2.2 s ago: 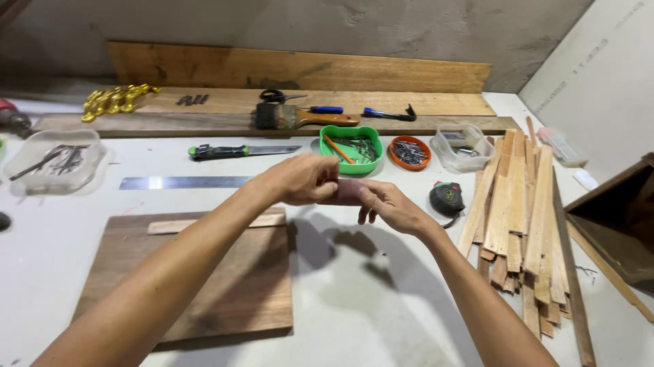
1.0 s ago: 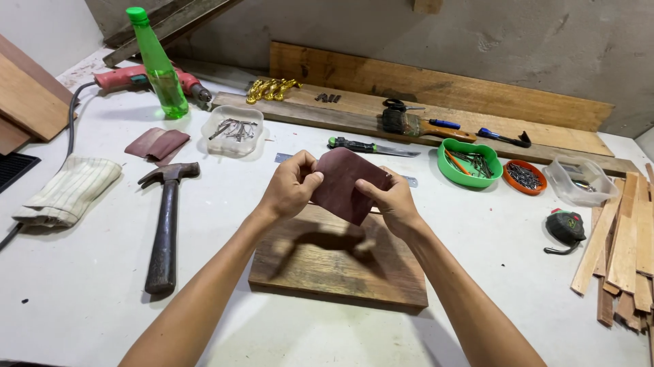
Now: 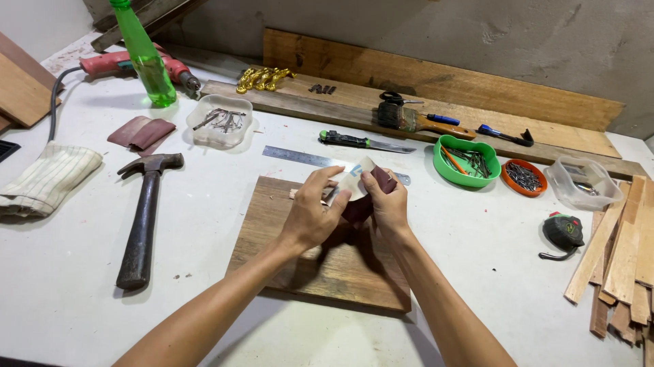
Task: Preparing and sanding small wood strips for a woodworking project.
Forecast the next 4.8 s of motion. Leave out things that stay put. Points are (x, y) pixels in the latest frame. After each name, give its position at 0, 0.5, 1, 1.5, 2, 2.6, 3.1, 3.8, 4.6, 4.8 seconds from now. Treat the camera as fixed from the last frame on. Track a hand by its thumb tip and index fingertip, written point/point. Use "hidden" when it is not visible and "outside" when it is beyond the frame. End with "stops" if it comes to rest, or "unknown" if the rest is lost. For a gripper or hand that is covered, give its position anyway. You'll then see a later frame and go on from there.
folded maroon sandpaper sheet: (363, 190) (349, 202) (338, 195) (363, 190) (356, 192) (354, 191) (340, 184) (319, 188) (339, 191) (335, 194)
thin pale wood strip: (294, 194) (294, 194) (294, 194) (294, 194) (294, 194) (294, 194) (294, 194) (347, 199) (358, 199) (351, 210)
left hand: (349, 192)/(341, 171) (342, 203)/(345, 200) (329, 185)/(327, 167) (365, 205)/(354, 159) (339, 186)/(337, 177) (354, 188)/(346, 189) (319, 188)/(324, 184) (330, 186)/(315, 177) (349, 188)/(331, 187) (343, 192)/(326, 192)
right hand: (367, 173)/(366, 174) (367, 192)/(361, 186) (362, 196)/(359, 183) (377, 178)/(374, 173) (391, 185)/(377, 171) (359, 187)/(361, 167) (359, 175)/(356, 172) (376, 212)/(376, 205) (366, 227)/(371, 208) (339, 246)/(359, 226)

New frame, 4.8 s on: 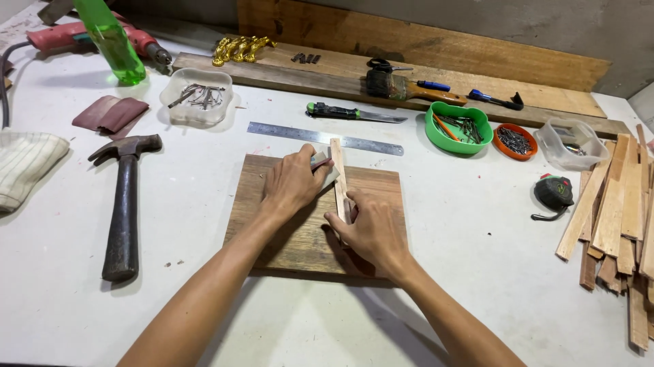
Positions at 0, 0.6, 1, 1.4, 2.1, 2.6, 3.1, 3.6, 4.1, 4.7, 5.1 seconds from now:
folded maroon sandpaper sheet: (323, 168) (334, 151) (337, 175) (339, 192) (340, 158) (341, 195) (338, 153) (339, 168) (346, 217) (341, 196) (338, 156)
thin pale wood strip: (340, 183) (340, 197) (340, 198) (339, 196) (342, 201) (340, 194) (341, 198) (341, 200) (340, 193) stops
left hand: (331, 165)/(313, 166) (339, 154)/(324, 148) (340, 174)/(327, 166) (344, 191)/(329, 180) (342, 158)/(328, 151) (346, 196)/(332, 181) (342, 151)/(328, 144) (345, 165)/(330, 158) (352, 218)/(335, 208) (347, 193)/(330, 187) (340, 154)/(327, 148)
right hand: (330, 220)/(349, 199) (347, 227)/(354, 154) (347, 229)/(347, 160) (345, 226)/(340, 170) (345, 232)/(356, 160) (345, 224)/(339, 168) (346, 229)/(358, 154) (346, 230)/(352, 159) (353, 246)/(346, 177) (349, 236)/(343, 176) (339, 221)/(354, 150)

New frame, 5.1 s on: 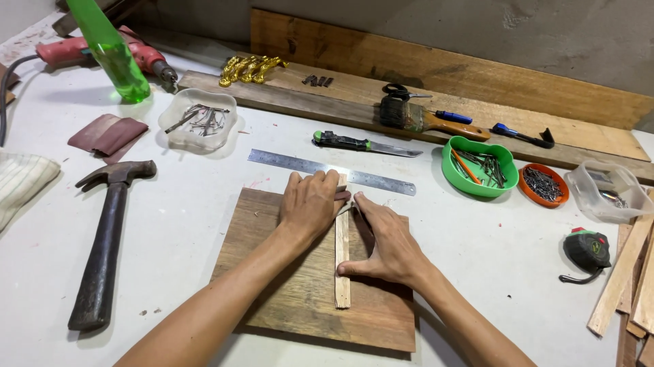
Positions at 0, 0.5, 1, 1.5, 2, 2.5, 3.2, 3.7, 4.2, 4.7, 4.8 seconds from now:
folded maroon sandpaper sheet: (342, 198) (340, 232) (341, 207) (344, 201) (343, 238) (343, 186) (342, 229) (342, 217) (341, 178) (340, 235) (340, 246)
left hand: (345, 196)/(331, 188) (345, 229)/(329, 220) (343, 204)/(329, 198) (344, 194)/(331, 192) (345, 235)/(332, 226) (346, 183)/(332, 176) (346, 227)/(332, 220) (349, 215)/(332, 207) (345, 175)/(330, 170) (348, 235)/(330, 225) (349, 247)/(329, 239)
right hand: (338, 277)/(360, 194) (338, 275)/(346, 207) (341, 286)/(361, 198) (340, 282)/(361, 195) (340, 276)/(344, 208) (339, 282)/(367, 187) (341, 277)/(358, 194) (340, 273)/(350, 202) (338, 276)/(359, 194) (339, 275)/(349, 203) (340, 277)/(349, 204)

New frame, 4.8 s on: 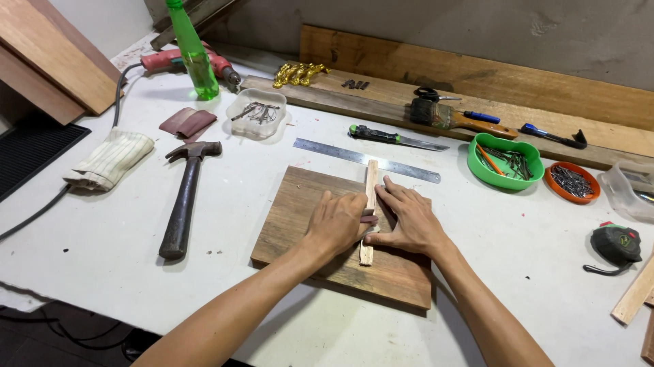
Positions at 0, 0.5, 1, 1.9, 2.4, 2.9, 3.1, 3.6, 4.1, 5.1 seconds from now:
folded maroon sandpaper sheet: (368, 220) (373, 178) (375, 183) (369, 214) (374, 172) (371, 200) (374, 176) (379, 180) (360, 234) (319, 221)
left hand: (376, 221)/(359, 214) (373, 184)/(360, 177) (377, 189)/(362, 181) (377, 213)/(359, 208) (376, 174)/(364, 166) (368, 204)/(363, 191) (373, 184)/(364, 173) (374, 187)/(367, 180) (365, 229)/(358, 221) (368, 194)/(358, 186)
right hand: (366, 248)/(379, 187) (363, 249)/(388, 179) (364, 251)/(387, 181) (364, 250)/(378, 189) (365, 253)/(389, 187) (365, 255)/(386, 188) (363, 256)/(388, 188) (366, 254)/(389, 188) (369, 251)/(376, 200) (385, 214)/(379, 198)

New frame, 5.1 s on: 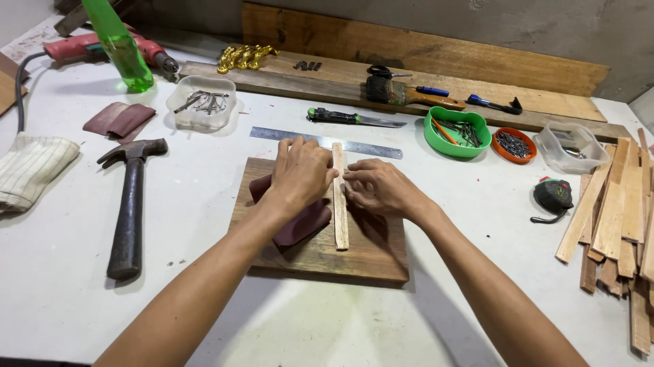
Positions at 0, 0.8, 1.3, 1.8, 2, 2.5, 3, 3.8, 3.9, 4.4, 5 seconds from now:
folded maroon sandpaper sheet: (295, 216) (295, 216) (295, 216) (295, 216) (295, 216) (272, 201) (257, 184) (319, 163) (324, 172) (337, 173) (342, 177)
thin pale wood strip: (339, 197) (340, 197) (366, 174) (350, 205) (340, 211) stops
left hand: (335, 174)/(323, 168) (347, 196)/(327, 181) (369, 166)/(360, 165) (344, 196)/(337, 190) (321, 182)/(310, 180) (269, 185)/(261, 159) (302, 173)/(282, 171) (313, 171)/(303, 110) (307, 163)/(294, 112) (327, 154)/(338, 135) (335, 166)/(341, 164)
right hand: (353, 193)/(345, 178) (358, 192)/(349, 166) (382, 198)/(386, 152) (352, 225)/(344, 183) (346, 230)/(338, 186) (316, 219)/(297, 203) (307, 186)/(307, 177) (351, 160)/(353, 157) (356, 170)/(364, 159) (348, 184)/(348, 171) (347, 208)/(349, 167)

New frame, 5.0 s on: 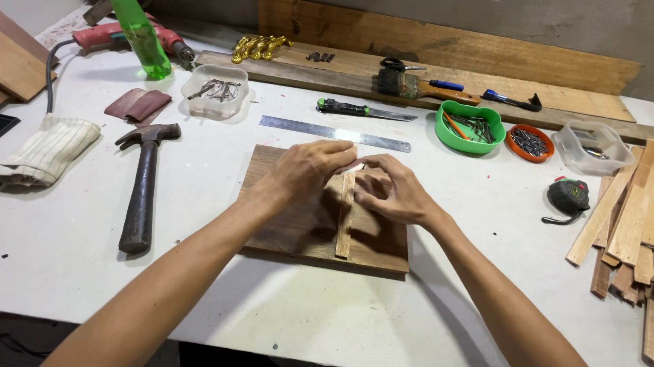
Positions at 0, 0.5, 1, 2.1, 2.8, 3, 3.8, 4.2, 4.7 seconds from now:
folded maroon sandpaper sheet: (349, 168) (320, 185) (324, 157) (328, 142) (319, 175) (327, 151) (321, 180) (331, 140) (325, 178)
thin pale wood strip: (346, 208) (354, 201) (351, 204) (350, 203) (352, 206) (352, 204) (353, 207) (355, 197) (355, 203)
left hand: (347, 159)/(353, 157) (340, 218)/(354, 196) (349, 189)/(358, 169) (354, 166)/(358, 151) (349, 198)/(354, 185) (349, 173)/(357, 160) (348, 199)/(352, 187) (356, 157)/(359, 151) (358, 200)/(357, 182)
right hand: (356, 201)/(362, 161) (350, 230)/(358, 173) (349, 243)/(370, 158) (348, 240)/(371, 152) (350, 237)/(367, 159) (351, 238)/(372, 151) (349, 234)/(362, 162) (351, 233)/(376, 150) (350, 228)/(363, 164)

